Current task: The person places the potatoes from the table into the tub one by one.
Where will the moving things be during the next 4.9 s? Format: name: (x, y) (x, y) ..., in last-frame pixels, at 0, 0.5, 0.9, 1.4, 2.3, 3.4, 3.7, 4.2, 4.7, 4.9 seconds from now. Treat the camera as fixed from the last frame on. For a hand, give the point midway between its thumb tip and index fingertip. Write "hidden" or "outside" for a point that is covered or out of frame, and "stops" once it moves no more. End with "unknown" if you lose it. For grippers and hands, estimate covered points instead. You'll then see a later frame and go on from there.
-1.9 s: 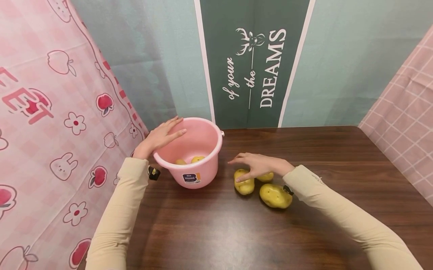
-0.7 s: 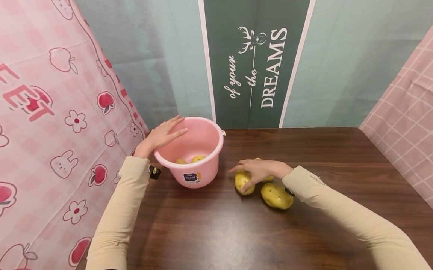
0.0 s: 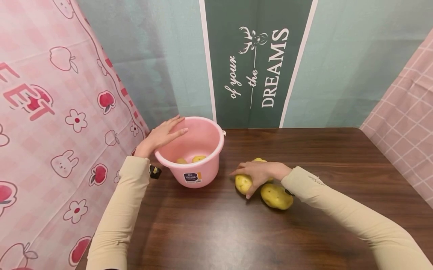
yellow potato: (245, 183) (245, 183) (243, 182) (242, 181) (240, 176) (240, 170) (239, 167) (238, 164) (238, 161) (239, 159)
right hand: (243, 188) (243, 186) (241, 185) (240, 184) (236, 179) (236, 172) (236, 169) (235, 165) (237, 161) (237, 160)

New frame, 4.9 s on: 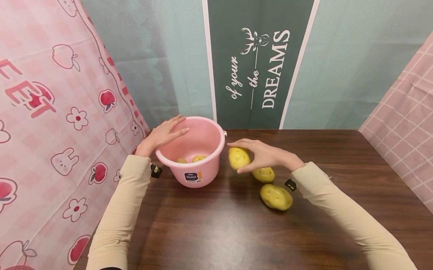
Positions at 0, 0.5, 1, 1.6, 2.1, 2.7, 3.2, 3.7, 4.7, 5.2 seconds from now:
yellow potato: (239, 159) (241, 154) (240, 151) (239, 145) (236, 141) (231, 138) (228, 137) (226, 135) (216, 135) (215, 135)
right hand: (238, 160) (239, 154) (239, 151) (238, 145) (236, 142) (231, 138) (227, 137) (225, 136) (214, 135) (214, 135)

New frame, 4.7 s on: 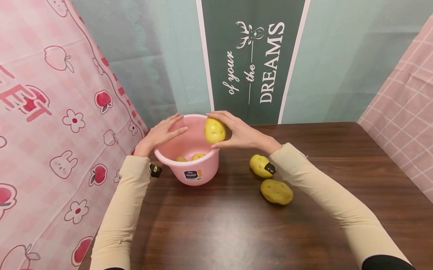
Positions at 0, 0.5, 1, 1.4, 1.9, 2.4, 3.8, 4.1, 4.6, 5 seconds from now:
yellow potato: (215, 130) (214, 131) (212, 132) (198, 151) stops
right hand: (213, 131) (212, 131) (213, 131) (220, 131) (228, 133) (233, 135) (242, 145) (245, 148) (248, 153) (249, 156)

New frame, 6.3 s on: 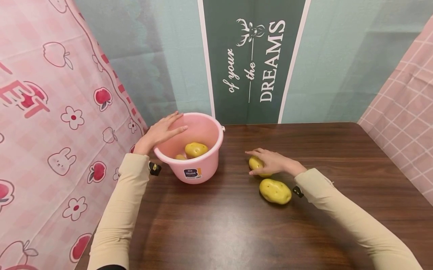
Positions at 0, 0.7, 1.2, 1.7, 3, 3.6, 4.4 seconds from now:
yellow potato: (260, 166) (260, 166) (259, 166) (259, 160) (250, 146) (247, 140) (240, 135)
right hand: (253, 164) (255, 166) (254, 167) (254, 159) (246, 144) (243, 138) (236, 133)

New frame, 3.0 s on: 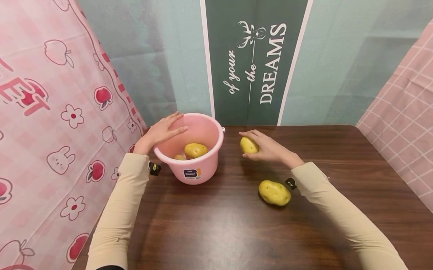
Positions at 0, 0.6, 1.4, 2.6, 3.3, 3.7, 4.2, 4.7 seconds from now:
yellow potato: (250, 147) (248, 141) (241, 136) (234, 131) (231, 128) (229, 127) (226, 127) (223, 126)
right hand: (246, 145) (243, 139) (236, 134) (229, 130) (224, 126) (222, 126) (218, 125) (215, 124)

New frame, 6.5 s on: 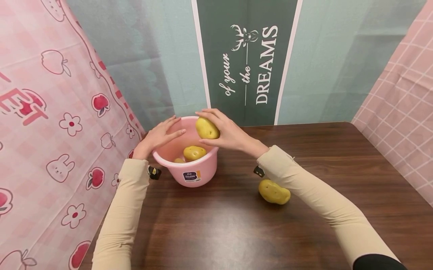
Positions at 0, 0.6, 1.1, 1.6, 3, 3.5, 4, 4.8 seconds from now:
yellow potato: (208, 129) (204, 130) (191, 149) stops
right hand: (201, 128) (199, 130) (200, 127) (209, 128) (229, 129) (235, 130) (242, 133) (244, 140)

